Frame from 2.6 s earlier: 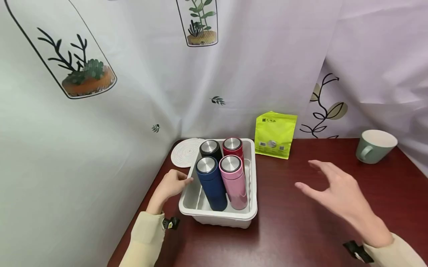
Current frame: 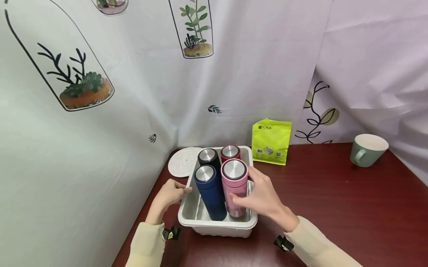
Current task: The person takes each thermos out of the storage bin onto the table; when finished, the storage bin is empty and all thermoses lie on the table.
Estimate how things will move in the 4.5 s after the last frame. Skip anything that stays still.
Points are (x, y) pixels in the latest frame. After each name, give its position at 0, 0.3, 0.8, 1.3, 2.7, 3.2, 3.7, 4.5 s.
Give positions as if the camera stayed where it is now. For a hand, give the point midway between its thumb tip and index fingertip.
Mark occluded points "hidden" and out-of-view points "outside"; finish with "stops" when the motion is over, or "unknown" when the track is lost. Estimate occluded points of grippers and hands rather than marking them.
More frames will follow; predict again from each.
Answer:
pink thermos: (235, 189) (238, 184) (250, 169) (268, 157) (277, 163) stops
right hand: (230, 183) (234, 179) (248, 162) (266, 152) (276, 155) (277, 154) (277, 153) (279, 151)

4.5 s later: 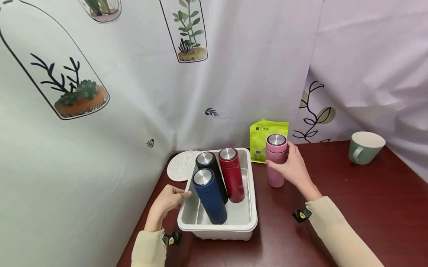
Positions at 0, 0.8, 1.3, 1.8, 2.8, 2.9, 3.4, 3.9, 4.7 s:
right hand: (276, 151) (275, 151) (249, 158) (234, 162) (226, 167) (226, 168) (226, 169) (229, 168) (233, 165)

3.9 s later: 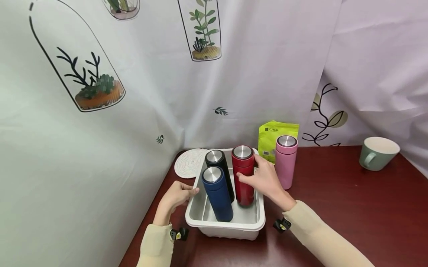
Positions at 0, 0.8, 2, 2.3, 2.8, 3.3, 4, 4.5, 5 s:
red thermos: (244, 177) (247, 173) (268, 167) (280, 164) (290, 166) (295, 168) (301, 167) (305, 169) (313, 168)
right hand: (239, 167) (243, 164) (269, 156) (282, 154) (291, 156) (294, 157) (299, 158) (304, 158) (312, 158)

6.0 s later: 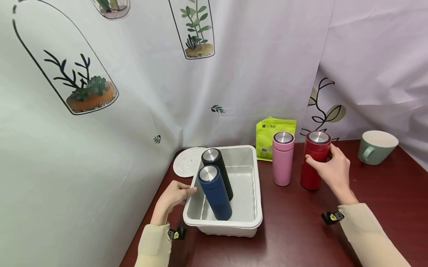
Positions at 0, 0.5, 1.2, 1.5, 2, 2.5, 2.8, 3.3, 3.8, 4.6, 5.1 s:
right hand: (315, 150) (318, 153) (326, 146) (328, 143) (324, 141) (309, 146) (299, 151) (277, 164) (258, 171) (234, 175) (221, 180)

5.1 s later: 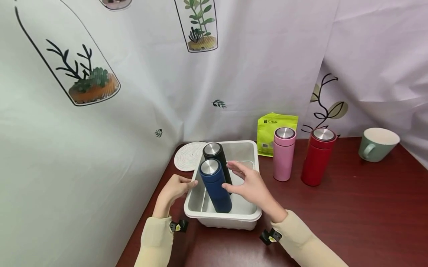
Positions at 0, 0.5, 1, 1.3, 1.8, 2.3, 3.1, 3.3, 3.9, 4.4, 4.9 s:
dark blue thermos: (216, 187) (216, 187) (216, 187) (217, 186) (218, 186) (219, 186) (220, 183) (223, 182) (241, 165) (257, 157) (276, 152)
right hand: (222, 175) (216, 181) (211, 182) (211, 182) (212, 182) (213, 182) (215, 183) (218, 180) (239, 160) (259, 152) (278, 147)

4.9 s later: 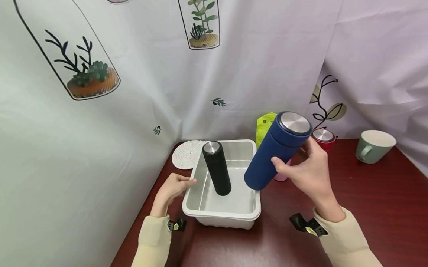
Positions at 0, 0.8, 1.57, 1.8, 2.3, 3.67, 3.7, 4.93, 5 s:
dark blue thermos: (276, 152) (296, 159) (300, 180) (308, 178) (321, 175) (351, 167) (351, 167) (353, 161) (352, 161)
right hand: (279, 147) (299, 153) (304, 176) (311, 175) (325, 172) (357, 163) (358, 162) (361, 157) (363, 157)

